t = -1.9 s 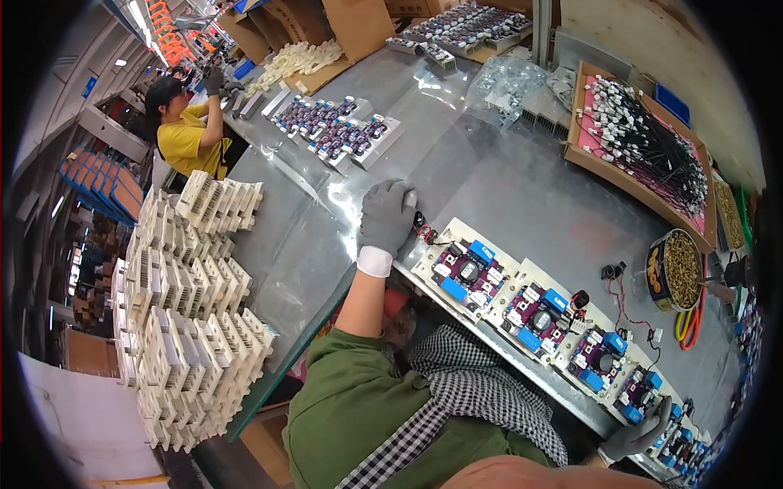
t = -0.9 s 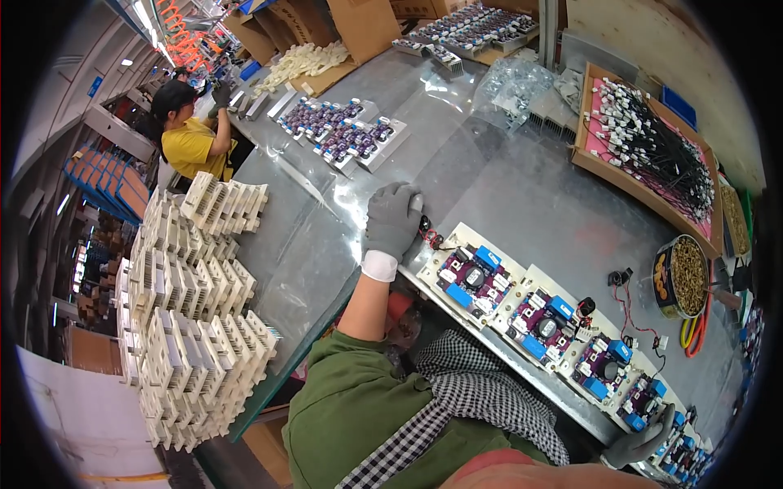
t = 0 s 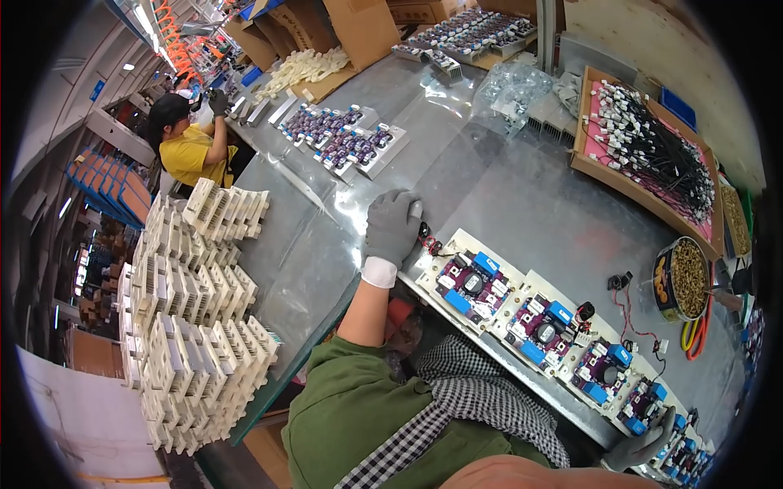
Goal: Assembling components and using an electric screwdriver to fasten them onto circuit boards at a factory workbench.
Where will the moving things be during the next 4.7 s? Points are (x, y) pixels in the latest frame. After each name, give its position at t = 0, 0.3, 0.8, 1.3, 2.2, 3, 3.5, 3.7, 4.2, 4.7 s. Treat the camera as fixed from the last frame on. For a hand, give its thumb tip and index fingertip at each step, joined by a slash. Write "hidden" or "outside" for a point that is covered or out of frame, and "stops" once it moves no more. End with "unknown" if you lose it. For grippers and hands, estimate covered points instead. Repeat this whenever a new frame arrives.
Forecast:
left hand: (417, 205)/(415, 197) (417, 206)/(415, 198) (419, 205)/(417, 197) (417, 205)/(415, 197) (418, 204)/(415, 196) (420, 197)/(417, 188) (408, 186)/(399, 181) (392, 181)/(385, 179) (417, 201)/(417, 190) (408, 198)/(403, 193)
right hand: (661, 432)/(675, 414) (662, 432)/(674, 414) (662, 431)/(675, 414) (663, 432)/(675, 413) (662, 430)/(675, 412) (654, 433)/(669, 420) (652, 419)/(668, 406) (651, 415)/(666, 402) (651, 407)/(665, 397) (656, 433)/(670, 413)

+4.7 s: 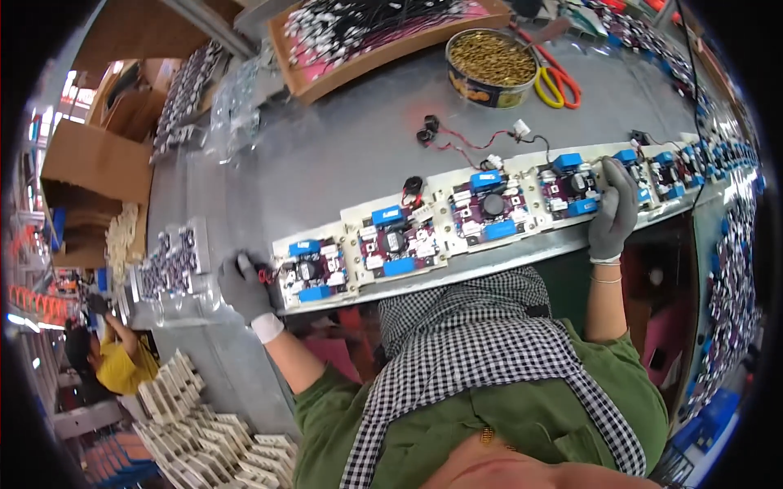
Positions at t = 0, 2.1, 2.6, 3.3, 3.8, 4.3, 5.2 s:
orange and black electric screwdriver: hidden hidden hidden outside (400, 16) (163, 216) (147, 309)
round tin of brass screws: (491, 66) (491, 66) (484, 68) (386, 115) (379, 121) stops
left hand: (240, 255)/(237, 254) (347, 56)/(349, 36) (457, 89)/(454, 82) (361, 100)/(376, 83) (377, 80)/(371, 74) (234, 224)/(227, 214) (268, 259)/(258, 252)

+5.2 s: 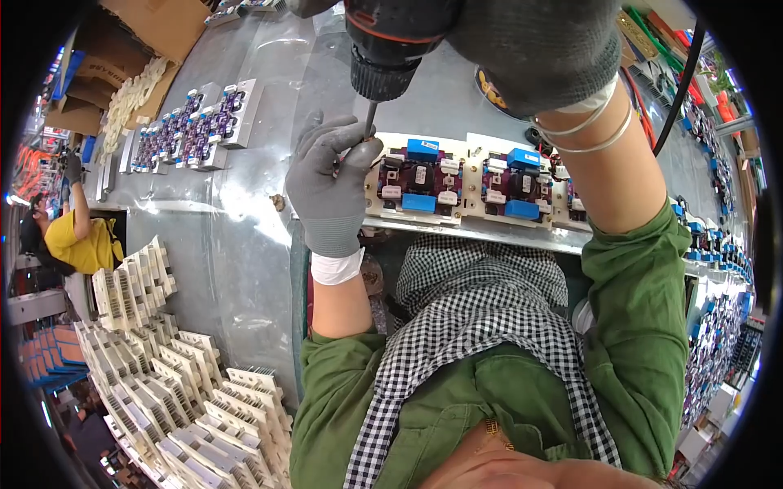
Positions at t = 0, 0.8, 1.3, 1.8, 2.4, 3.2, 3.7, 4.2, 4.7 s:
orange and black electric screwdriver: (394, 27) (497, 73) outside outside outside outside outside outside (634, 2)
left hand: (373, 144)/(364, 131) (453, 233)/(419, 132) (448, 209)/(418, 152) (443, 212)/(420, 150) (438, 205)/(397, 123) unknown

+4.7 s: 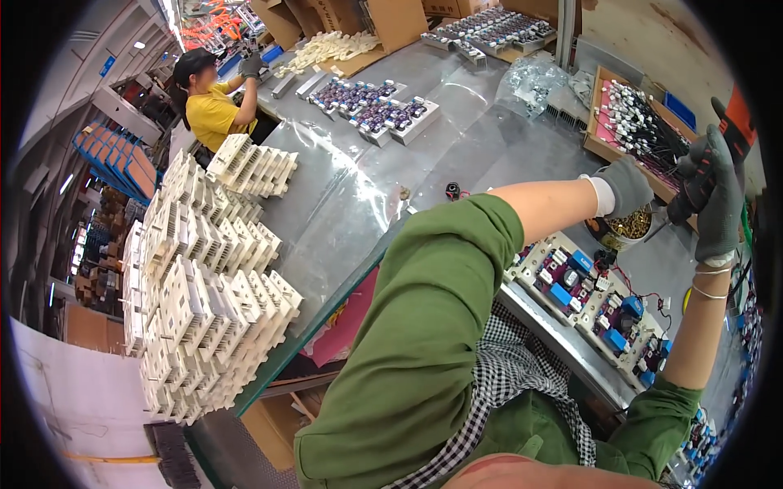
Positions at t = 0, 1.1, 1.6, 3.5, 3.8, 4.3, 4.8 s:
orange and black electric screwdriver: (710, 165) (524, 111) (511, 106) (650, 153) (705, 222) (704, 210) (689, 194)
left hand: (629, 201)/(631, 199) (482, 188)/(476, 170) (477, 184)/(470, 170) (578, 181)/(588, 156) (614, 199)/(619, 197) (625, 200)/(635, 192) (625, 185)/(630, 182)
right hand: (714, 139)/(698, 129) (538, 14)/(521, 10) (527, 35)/(512, 25) (653, 56)/(644, 68) (725, 157)/(723, 151) (724, 153)/(719, 133) (701, 132)/(696, 128)

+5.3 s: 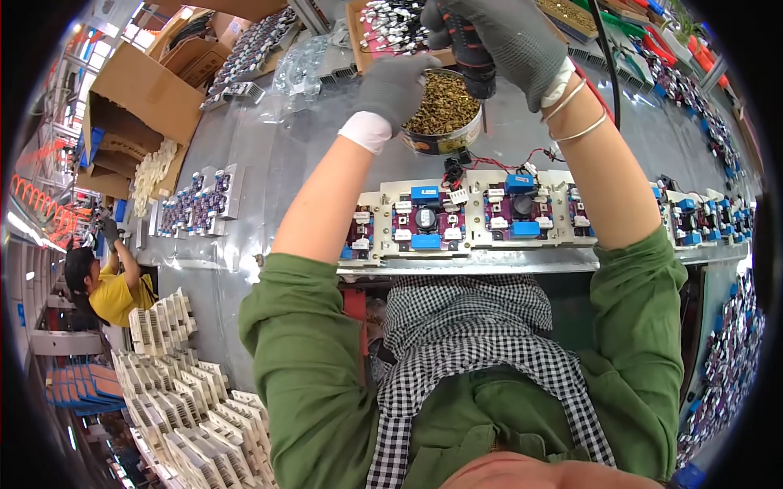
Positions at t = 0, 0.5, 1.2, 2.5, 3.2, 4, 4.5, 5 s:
orange and black electric screwdriver: (467, 44) (295, 80) (230, 150) (281, 163) (217, 197) (239, 183) (233, 156) (532, 11)
small brass screw: hidden (331, 175) (298, 217) hidden hidden hidden hidden hidden
left hand: (425, 75)/(431, 62) (336, 181)/(313, 161) (301, 223)/(275, 212) (367, 263)/(345, 227) (156, 196)/(106, 177) (189, 180)/(128, 133) (122, 157)/(132, 124) (429, 111)/(431, 104)
right hand: outside outside (142, 51)/(165, 61) (259, 198)/(269, 175) (213, 244)/(227, 185) (221, 241)/(231, 171) (209, 228)/(222, 171) outside

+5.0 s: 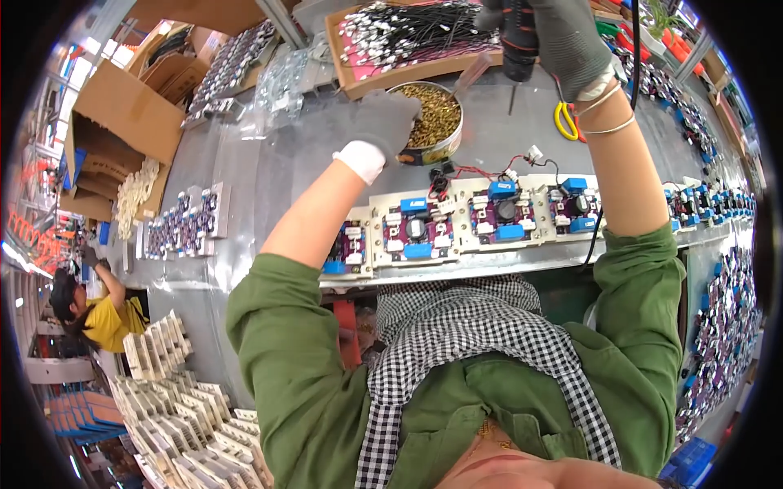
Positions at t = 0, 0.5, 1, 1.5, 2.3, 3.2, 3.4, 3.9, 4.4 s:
orange and black electric screwdriver: (519, 31) outside outside outside outside (294, 132) (225, 222) (245, 247) (239, 219)
black wire with white connector: hidden hidden hidden hidden hidden (228, 258) (270, 273) (282, 261) (268, 243)
small brass screw: hidden hidden (385, 112) (451, 10) (553, 24) (312, 236) (254, 291) (254, 284) (253, 277)
left hand: (410, 120)/(412, 113) (415, 96)/(419, 92) (375, 115)/(376, 89) (369, 46)/(363, 19) outside (208, 261)/(211, 258) (254, 272)/(254, 270) (274, 261)/(274, 261) (258, 241)/(260, 242)

